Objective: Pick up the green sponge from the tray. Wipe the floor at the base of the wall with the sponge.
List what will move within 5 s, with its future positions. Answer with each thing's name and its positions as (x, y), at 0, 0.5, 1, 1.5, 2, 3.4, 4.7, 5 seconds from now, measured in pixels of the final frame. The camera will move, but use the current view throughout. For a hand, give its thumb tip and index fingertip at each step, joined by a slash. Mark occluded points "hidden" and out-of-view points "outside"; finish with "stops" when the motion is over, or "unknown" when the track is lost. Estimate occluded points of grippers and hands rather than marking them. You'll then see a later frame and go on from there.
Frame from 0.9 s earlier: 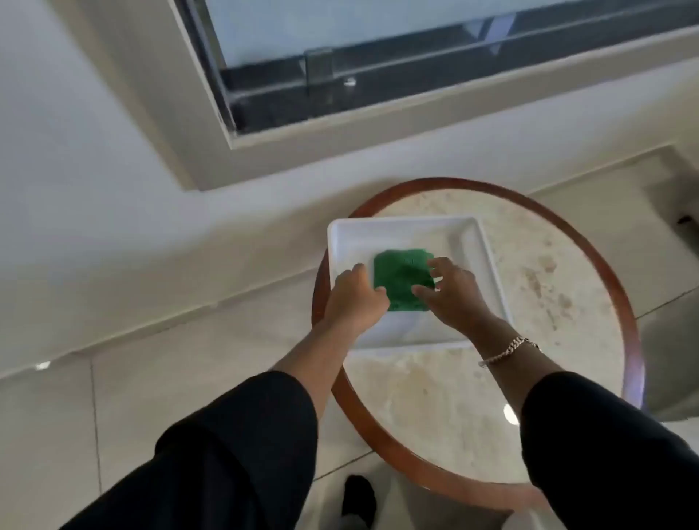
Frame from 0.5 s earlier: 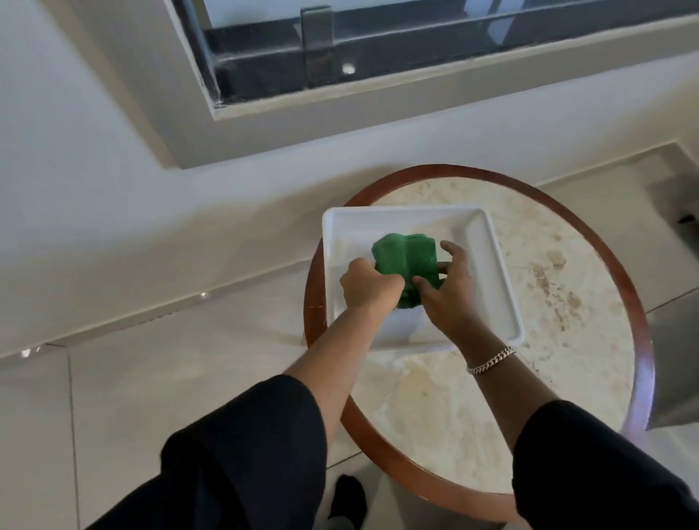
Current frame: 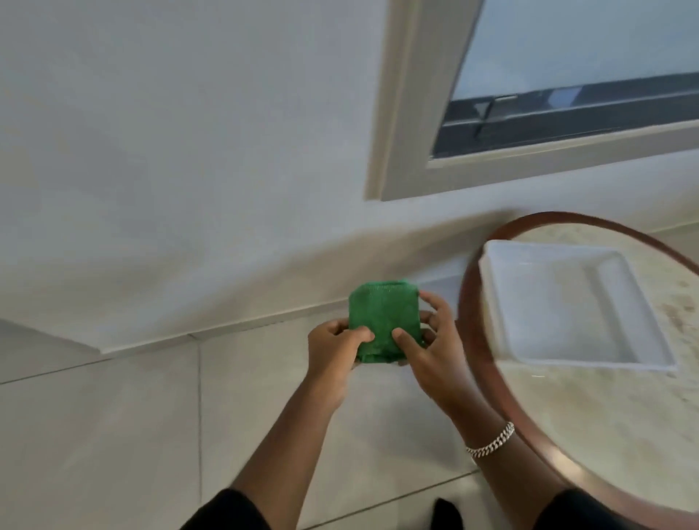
green folded sponge cloth: (384, 320) (241, 382) (256, 355) (261, 346) (266, 335) (285, 329) (257, 335) (270, 331)
left hand: (372, 339)/(369, 331) (234, 394)/(230, 383) (238, 365)/(239, 353) (236, 367)/(224, 346) (232, 365)/(219, 344) (230, 365)/(217, 344) (225, 368)/(211, 347) (223, 368)/(209, 348)
right hand: (399, 336)/(419, 295) (250, 388)/(258, 365) (264, 358)/(268, 342) (254, 351)/(263, 334) (262, 339)/(270, 331) (275, 332)/(284, 324) (247, 344)/(250, 333) (267, 336)/(269, 326)

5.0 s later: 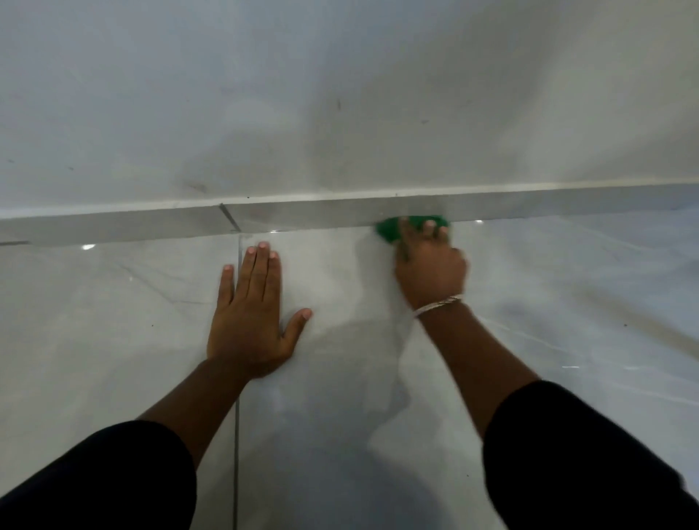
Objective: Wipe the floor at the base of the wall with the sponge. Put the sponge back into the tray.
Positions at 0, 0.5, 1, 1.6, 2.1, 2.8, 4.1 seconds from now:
green folded sponge cloth: (415, 238) (358, 242) (379, 242) (417, 237) (509, 232) (376, 275) hidden
left hand: (304, 308)/(270, 256) (305, 309)/(271, 257) (307, 310)/(273, 255) (307, 311)/(275, 255) (306, 311)/(274, 256) (319, 286)/(303, 277) unknown
right hand: (411, 248)/(410, 228) (349, 261)/(355, 245) (360, 252)/(372, 239) (409, 241)/(412, 235) (496, 227)/(511, 213) (371, 271)/(384, 249) unknown

